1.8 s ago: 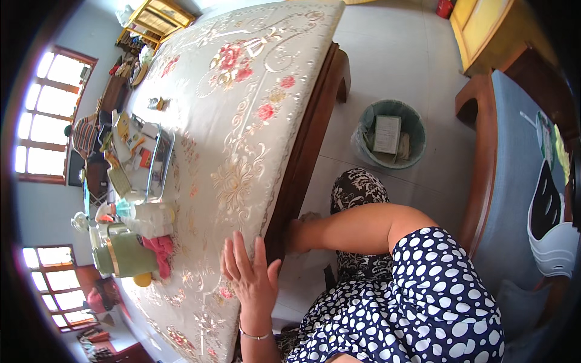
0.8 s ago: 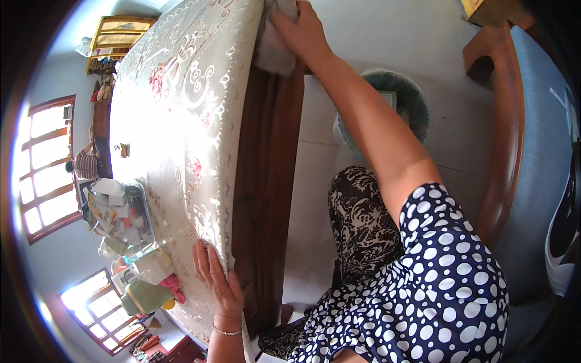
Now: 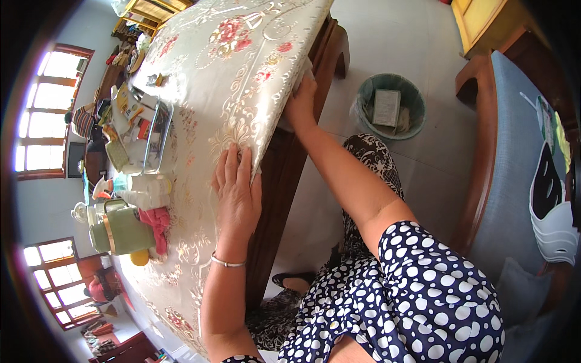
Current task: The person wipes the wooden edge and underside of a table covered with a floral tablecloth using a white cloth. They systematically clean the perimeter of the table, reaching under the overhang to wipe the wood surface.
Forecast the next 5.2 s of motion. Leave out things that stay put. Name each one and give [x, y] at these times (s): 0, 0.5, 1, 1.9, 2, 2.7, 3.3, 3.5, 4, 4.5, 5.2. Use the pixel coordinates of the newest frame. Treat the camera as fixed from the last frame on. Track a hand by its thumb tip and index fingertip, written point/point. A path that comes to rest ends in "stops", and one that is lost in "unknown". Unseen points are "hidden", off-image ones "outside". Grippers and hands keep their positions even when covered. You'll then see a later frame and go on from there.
white wiping cloth: [303, 73] [292, 102] [317, 31] [330, 42] [322, 42] [310, 86] [301, 103] [311, 74] [332, 31] [333, 33] [302, 103]
floral tablecloth: [204, 145] [205, 159] [211, 117] [225, 89] [222, 96] [204, 140] [205, 143] [207, 135] [222, 103] [218, 109] [204, 150]
left hand: [253, 177]/[246, 149] [253, 171]/[247, 145] [247, 185]/[240, 155] [247, 191]/[240, 161] [247, 191]/[241, 160] [256, 174]/[248, 148] [254, 173]/[247, 147] [252, 176]/[246, 150] [250, 191]/[243, 159] [250, 188]/[245, 156] [256, 176]/[247, 148]
right hand: [281, 84]/[298, 69] [275, 109]/[288, 96] [298, 33]/[312, 30] [325, 24]/[330, 22] [320, 31]/[323, 25] [305, 89]/[304, 81] [299, 119]/[298, 109] [306, 91]/[306, 79] [327, 40]/[327, 31] [324, 46]/[323, 35] [304, 120]/[294, 109]

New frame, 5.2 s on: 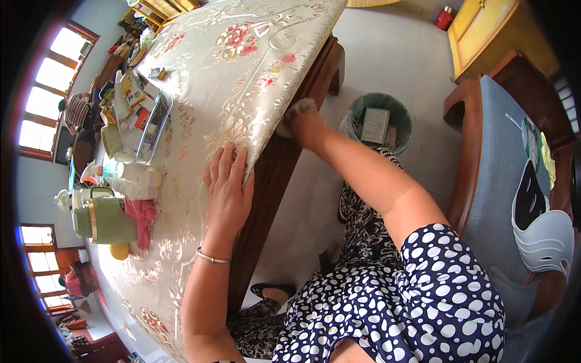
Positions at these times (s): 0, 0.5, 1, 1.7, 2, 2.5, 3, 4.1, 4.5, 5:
white wiping cloth: [296, 113] [261, 203] [292, 128] [312, 77] [299, 104] [280, 139] [296, 99] [278, 149] [270, 152] [272, 162]
floral tablecloth: [200, 145] [197, 146] [205, 135] [206, 134] [205, 135] [203, 134] [211, 125] [205, 137] stops
left hand: [247, 176]/[242, 149] [247, 174]/[242, 146] [241, 180]/[239, 151] [241, 181]/[239, 152] [244, 178]/[241, 150] [242, 177]/[240, 149] [237, 183]/[239, 153] [242, 176]/[238, 149] [237, 174]/[238, 149] [231, 173]/[233, 150]
right hand: [297, 130]/[287, 119] [275, 221]/[265, 215] [300, 142]/[297, 135] [306, 92]/[302, 83] [296, 127]/[290, 123] [290, 142]/[281, 136] [303, 98]/[298, 91] [282, 151]/[277, 141] [269, 152]/[271, 133] [266, 147]/[267, 129]

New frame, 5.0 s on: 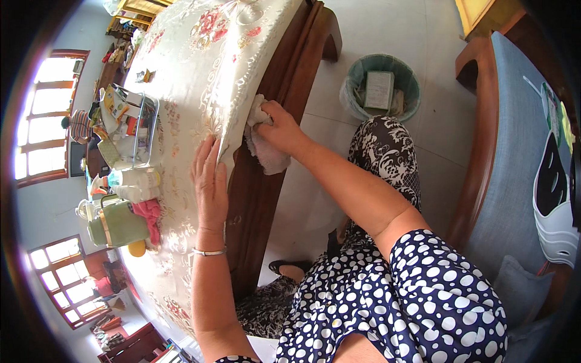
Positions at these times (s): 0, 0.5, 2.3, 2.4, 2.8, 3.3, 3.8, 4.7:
white wiping cloth: [265, 143] [266, 155] [246, 156] [247, 156] [264, 158] [256, 121] [306, 40] [303, 44]
floral tablecloth: [186, 132] [185, 132] [189, 134] [189, 133] [187, 131] [188, 127] [193, 112] [187, 119]
right hand: [257, 129]/[255, 111] [263, 143]/[270, 125] [251, 169]/[250, 150] [252, 168]/[251, 150] [260, 143]/[265, 127] [254, 132]/[255, 107] [297, 12]/[305, 3] [293, 11]/[303, 6]

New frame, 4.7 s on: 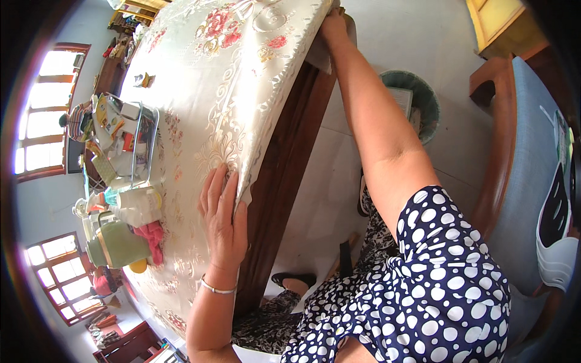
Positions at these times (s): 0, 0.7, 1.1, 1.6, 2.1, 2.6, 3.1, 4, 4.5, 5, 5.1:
white wiping cloth: [320, 53] [276, 145] [279, 136] [314, 54] [310, 67] [297, 91] [288, 149] [315, 64] [300, 97] [275, 195] [269, 209]
floral tablecloth: [192, 141] [191, 157] [193, 149] [195, 133] [195, 138] [192, 153] [194, 153] [195, 148] [193, 156] stops
left hand: [239, 203]/[236, 174] [241, 191]/[234, 165] [239, 195]/[234, 169] [239, 202]/[233, 173] [239, 204]/[234, 175] [240, 198]/[234, 170] [242, 192]/[234, 166] [241, 201]/[235, 172] [242, 195]/[235, 168] [244, 191]/[236, 164] [244, 190]/[236, 163]
right hand: [312, 15]/[322, 10] [274, 132]/[282, 116] [278, 120]/[287, 107] [309, 18]/[329, 8] [302, 33]/[316, 30] [288, 89]/[301, 76] [279, 139]/[283, 130] [311, 40]/[320, 35] [292, 102]/[303, 89] [273, 203]/[277, 181] [272, 217]/[271, 197]

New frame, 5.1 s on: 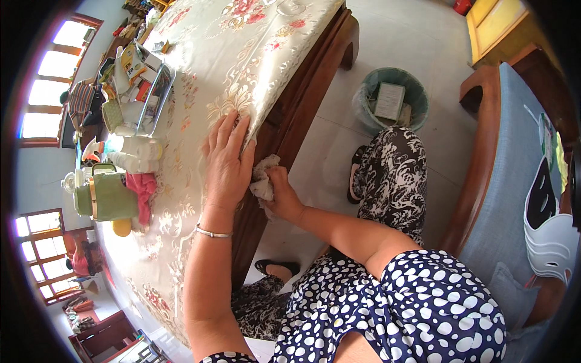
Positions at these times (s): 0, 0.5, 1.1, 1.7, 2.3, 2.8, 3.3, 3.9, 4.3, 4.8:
white wiping cloth: [263, 180] [296, 112] [307, 83] [317, 57] [286, 134] [270, 217] [291, 125] [279, 167] [279, 139] [275, 135]
floral tablecloth: [206, 107] [200, 114] [190, 123] [198, 114] [203, 114] [197, 120] [200, 117] stops
left hand: [247, 143]/[244, 117] [243, 148]/[242, 121] [242, 157]/[240, 128] [242, 148]/[242, 122] [247, 144]/[243, 118] [252, 141]/[247, 117] [253, 141]/[245, 118] [252, 140]/[246, 119] stops
right hand: [264, 189]/[267, 167] [295, 113]/[299, 103] [333, 15]/[333, 20] [318, 56]/[319, 47] [287, 143]/[283, 128] [261, 236]/[251, 233] [305, 140]/[294, 130] [277, 172]/[276, 151] [287, 156]/[276, 131] [287, 146]/[281, 133]

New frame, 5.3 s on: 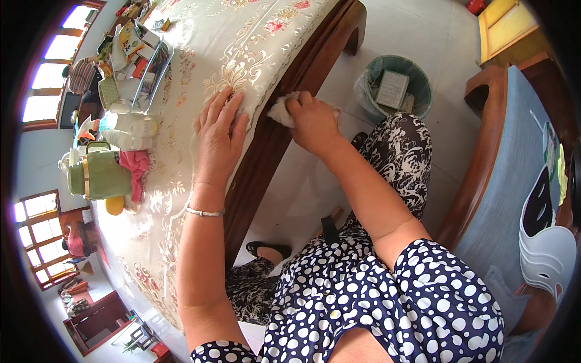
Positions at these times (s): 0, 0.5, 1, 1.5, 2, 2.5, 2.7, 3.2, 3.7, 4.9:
white wiping cloth: [283, 110] [272, 120] [261, 179] [263, 217] [252, 240] [249, 244] [253, 240] [262, 235] [252, 239] [253, 235]
floral tablecloth: [198, 95] [193, 109] [196, 158] stops
left hand: [243, 116]/[241, 94] [225, 113]/[226, 95] [266, 252]/[269, 236] [216, 293]/[211, 291] [216, 290]/[209, 287] [216, 288]/[209, 286] [216, 288]/[209, 286] [214, 288]/[209, 288] [215, 287]/[209, 286] [216, 284]/[210, 282]
right hand: [296, 128]/[290, 110] [284, 131]/[277, 121] [271, 182]/[266, 176] [273, 213]/[261, 208] [265, 232]/[251, 229] [266, 235]/[231, 238] [269, 233]/[236, 233] [271, 241]/[254, 224] [251, 244]/[242, 232] [262, 235]/[242, 228]

